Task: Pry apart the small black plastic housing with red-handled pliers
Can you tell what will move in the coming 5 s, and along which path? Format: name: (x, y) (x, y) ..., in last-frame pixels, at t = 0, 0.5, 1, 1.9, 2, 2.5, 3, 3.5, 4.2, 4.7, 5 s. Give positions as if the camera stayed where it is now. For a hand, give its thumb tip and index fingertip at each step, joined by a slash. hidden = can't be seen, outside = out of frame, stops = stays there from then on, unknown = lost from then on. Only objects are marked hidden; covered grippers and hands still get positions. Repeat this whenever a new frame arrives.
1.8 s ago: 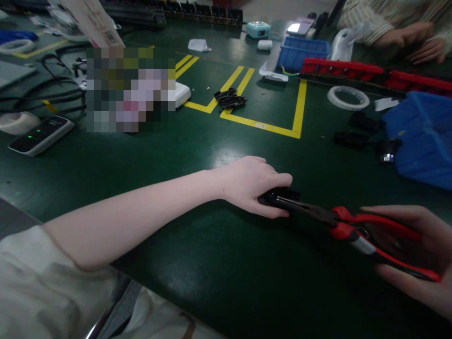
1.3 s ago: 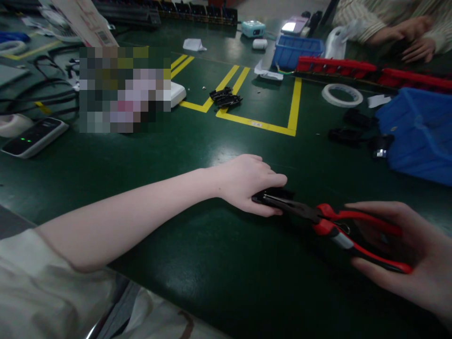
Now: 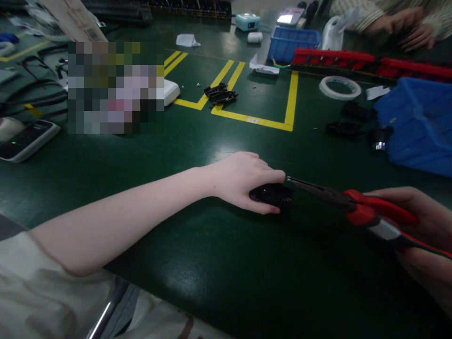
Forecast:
red-handled needle-nose pliers: (357, 206) (362, 205) (373, 193) (325, 179) stops
small black plastic housing: (271, 196) (276, 193) (280, 195) (272, 197) (271, 194) (270, 195) (272, 197) (274, 201) (277, 193) (278, 198) (279, 201)
left hand: (278, 212)/(274, 191) (280, 211)/(293, 185) (283, 219)/(306, 193) (283, 216)/(289, 192) (283, 215)/(287, 191) (282, 215)/(285, 189) (278, 210)/(287, 189) (277, 203)/(285, 192) (286, 212)/(298, 183) (288, 223)/(300, 192) (287, 224)/(303, 193)
right hand: (381, 235)/(366, 197) (393, 235)/(372, 196) (379, 219)/(380, 185) (304, 214)/(290, 202) (299, 211)/(287, 200) (297, 208)/(289, 203) (293, 208)/(291, 208) (286, 205)/(286, 207) (299, 216)/(294, 220) (293, 225)/(287, 229) (307, 219)/(305, 230)

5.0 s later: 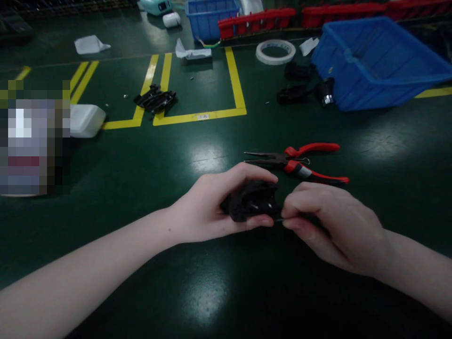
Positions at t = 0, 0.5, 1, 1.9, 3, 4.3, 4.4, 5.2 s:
red-handled needle-nose pliers: (291, 160) (291, 160) (291, 160) (291, 160) (291, 160) (319, 185) stops
small black plastic housing: (254, 202) (254, 211) (255, 211) (250, 197) (240, 173) (242, 186) stops
left hand: (269, 225)/(273, 184) (271, 237)/(274, 193) (274, 242)/(274, 195) (276, 233)/(266, 187) (259, 188)/(253, 159) (269, 212)/(268, 175) stops
right hand: (285, 213)/(287, 225) (281, 214)/(278, 221) (277, 215)/(274, 222) (280, 212)/(266, 207) (286, 173)/(290, 147) (314, 204)/(318, 179) (314, 203)/(317, 177) (321, 203)/(322, 174)

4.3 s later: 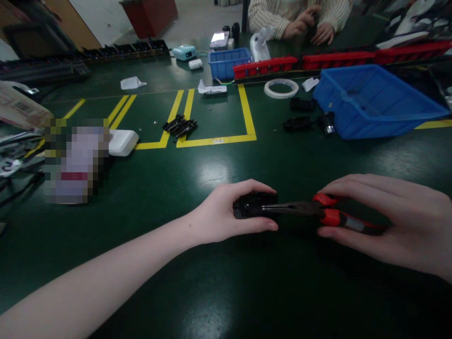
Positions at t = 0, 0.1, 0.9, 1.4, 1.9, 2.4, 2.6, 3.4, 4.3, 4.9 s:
red-handled needle-nose pliers: (325, 209) (324, 210) (325, 207) (322, 211) (321, 215) (316, 217) (317, 217) (317, 216) (316, 215) (314, 212)
small black plastic housing: (254, 205) (254, 206) (255, 205) (254, 207) (254, 210) stops
left hand: (279, 231)/(278, 196) (279, 232)/(277, 197) (278, 231)/(277, 196) (277, 231)/(278, 197) (277, 234)/(279, 200) (271, 223)/(279, 208) (272, 220)/(278, 204) (275, 224)/(279, 207) (277, 239)/(277, 208) (276, 235)/(279, 203)
right hand: (321, 227)/(323, 203) (321, 226)/(323, 201) (328, 226)/(327, 198) (321, 231)/(323, 202) (317, 226)/(319, 208) (319, 221)/(312, 206) (319, 223)/(314, 209) (316, 221)/(314, 209) (317, 219)/(312, 208) (313, 219)/(307, 205)

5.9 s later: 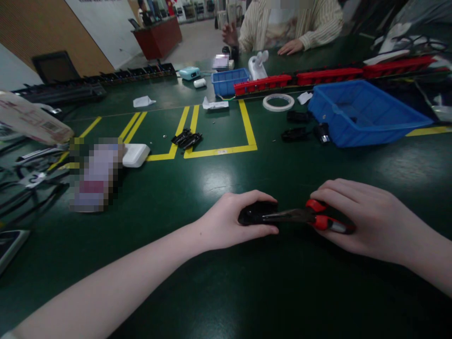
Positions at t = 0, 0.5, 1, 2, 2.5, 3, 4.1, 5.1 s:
left hand: (278, 235)/(279, 204) (275, 231)/(278, 202) (273, 227)/(275, 198) (280, 235)/(280, 206) stops
right hand: (321, 220)/(312, 206) (308, 226)/(310, 213) (304, 227)/(309, 215) (317, 220)/(312, 206) (314, 220)/(314, 205) (309, 221)/(308, 204) (312, 224)/(308, 206) (318, 222)/(313, 206)

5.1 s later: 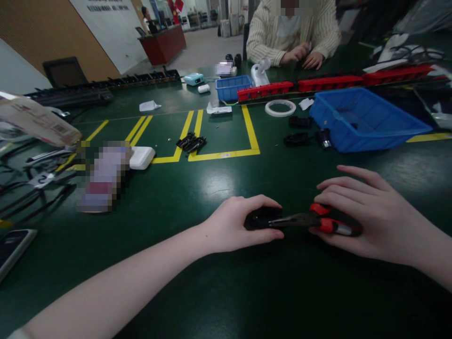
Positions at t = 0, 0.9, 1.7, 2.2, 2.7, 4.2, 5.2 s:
right hand: (321, 226)/(316, 210) (319, 234)/(316, 210) (313, 231)/(310, 210) stops

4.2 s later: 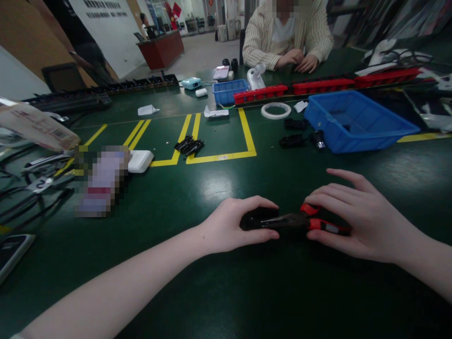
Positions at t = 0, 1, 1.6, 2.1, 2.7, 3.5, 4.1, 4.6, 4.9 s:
right hand: (308, 228)/(305, 209) (307, 231)/(303, 210) (315, 228)/(310, 204) (313, 232)/(311, 211) (304, 237)/(304, 213) (308, 229)/(309, 210) (310, 233)/(310, 213) (313, 232)/(313, 214) (312, 232)/(309, 211)

